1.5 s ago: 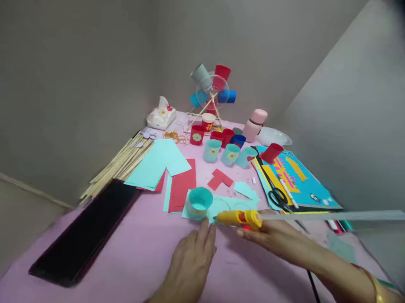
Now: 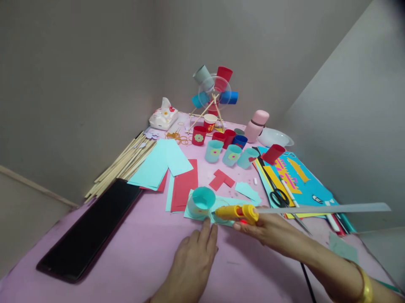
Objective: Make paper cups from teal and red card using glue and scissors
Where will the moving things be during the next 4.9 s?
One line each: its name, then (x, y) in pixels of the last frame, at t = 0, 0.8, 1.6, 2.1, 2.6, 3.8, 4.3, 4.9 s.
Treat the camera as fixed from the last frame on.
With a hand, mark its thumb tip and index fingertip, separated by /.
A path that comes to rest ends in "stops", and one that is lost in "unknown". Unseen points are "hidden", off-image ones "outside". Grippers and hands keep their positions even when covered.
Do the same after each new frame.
yellow hot glue gun: (239, 214) (258, 216) (258, 198) (295, 210) (304, 213) stops
teal paper cup with flower: (214, 151) (214, 151) (214, 151) (217, 149) (233, 166) (219, 201) (222, 200) (241, 204)
left hand: (207, 246)/(214, 228) (207, 244)/(214, 227) (207, 246)/(214, 232) (219, 145)/(216, 142) (231, 174)/(230, 180) (209, 217)/(223, 209) (216, 214)/(228, 208) (259, 224)/(252, 188)
right hand: (232, 223)/(227, 220) (253, 225)/(244, 219) (249, 206)/(266, 231) (284, 209)/(280, 234) (295, 211)/(284, 230) (297, 210)/(288, 231) (297, 210)/(289, 232) (293, 211)/(286, 233)

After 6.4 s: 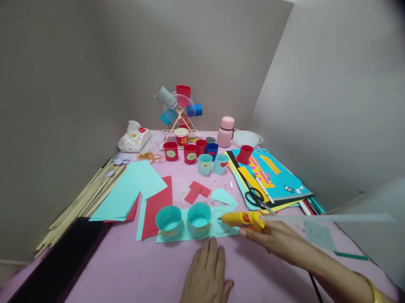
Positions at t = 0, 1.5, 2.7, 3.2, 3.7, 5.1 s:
yellow hot glue gun: (244, 219) (246, 213) (263, 228) (267, 233) (244, 223) (209, 215)
teal card strip with traced circles: (199, 227) (199, 227) (199, 227) (201, 227) hidden (175, 228)
teal paper cup with yellow decoration: (170, 223) (170, 223) (170, 223) (173, 227) hidden (143, 223)
teal paper cup with flower: (199, 220) (199, 220) (199, 220) (201, 221) hidden (174, 220)
left hand: (229, 279)/(222, 250) (232, 277)/(223, 249) (146, 254)/(150, 251) (162, 240)/(159, 255) unknown
right hand: (240, 230)/(232, 223) (240, 222)/(234, 215) (256, 240)/(252, 241) (259, 244)/(263, 258) (238, 233)/(240, 244) (203, 228)/(199, 223)

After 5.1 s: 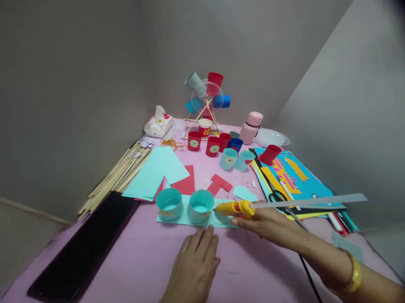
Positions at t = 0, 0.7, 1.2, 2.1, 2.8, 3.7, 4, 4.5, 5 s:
yellow hot glue gun: (237, 208) (248, 219) (254, 219) (248, 221) (256, 213) (256, 215) (253, 216) (237, 205) (235, 212)
right hand: (232, 220)/(223, 214) (243, 232)/(233, 224) (249, 230)/(235, 218) (244, 237)/(233, 230) (250, 225)/(240, 216) (252, 228)/(240, 220) (247, 228)/(236, 219) (232, 217)/(231, 220) (229, 224)/(232, 227)

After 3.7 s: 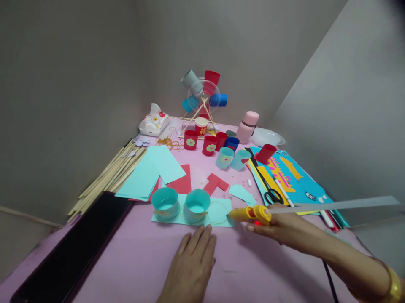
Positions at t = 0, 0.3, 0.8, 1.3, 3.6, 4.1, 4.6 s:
yellow hot glue gun: (252, 214) (249, 215) (233, 205) (232, 211) hidden (250, 234) (245, 222)
right hand: (247, 226)/(236, 219) (243, 227)/(233, 218) (228, 216)/(227, 220) (226, 223)/(229, 227) unknown

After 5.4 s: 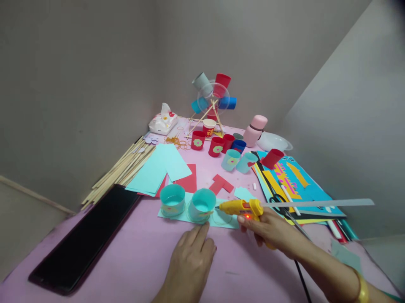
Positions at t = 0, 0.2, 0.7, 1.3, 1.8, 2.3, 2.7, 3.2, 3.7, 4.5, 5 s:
yellow hot glue gun: (244, 208) (245, 213) (245, 216) (242, 214) (256, 224) (259, 218) (254, 210) (257, 213) (253, 225) (240, 205) (249, 205)
right hand: (237, 218)/(245, 234) (237, 223)/(246, 242) (238, 226)/(248, 244) (235, 224)/(242, 240) (251, 237)/(255, 248) (253, 228)/(259, 241) (248, 220)/(242, 216) (251, 224)/(243, 217) (249, 240)/(237, 226) (235, 218)/(231, 218) (243, 215)/(243, 220)

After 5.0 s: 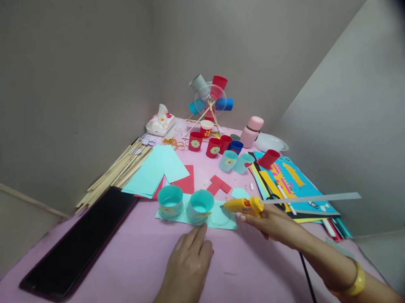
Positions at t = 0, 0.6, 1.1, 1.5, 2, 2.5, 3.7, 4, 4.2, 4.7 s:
yellow hot glue gun: (246, 205) (256, 218) (244, 223) (271, 205) (294, 218) (294, 220) (291, 221) stops
teal paper cup with flower: (228, 162) (228, 162) (228, 162) (228, 162) (233, 159) (237, 184) (230, 208) (235, 207) (241, 209) (234, 212)
left hand: (206, 248)/(211, 252) (205, 249)/(210, 250) (204, 248)/(210, 250) (206, 255)/(213, 254) (236, 157)/(235, 149) (237, 185)/(230, 190) (223, 205)/(217, 216) (231, 209)/(226, 209) (237, 204)/(236, 190) (240, 228)/(235, 194)
right hand: (240, 216)/(240, 221) (251, 230)/(244, 222) (240, 239)/(230, 229) (255, 209)/(259, 230) (284, 215)/(272, 230) (283, 217)/(273, 234) (279, 220)/(269, 234) stops

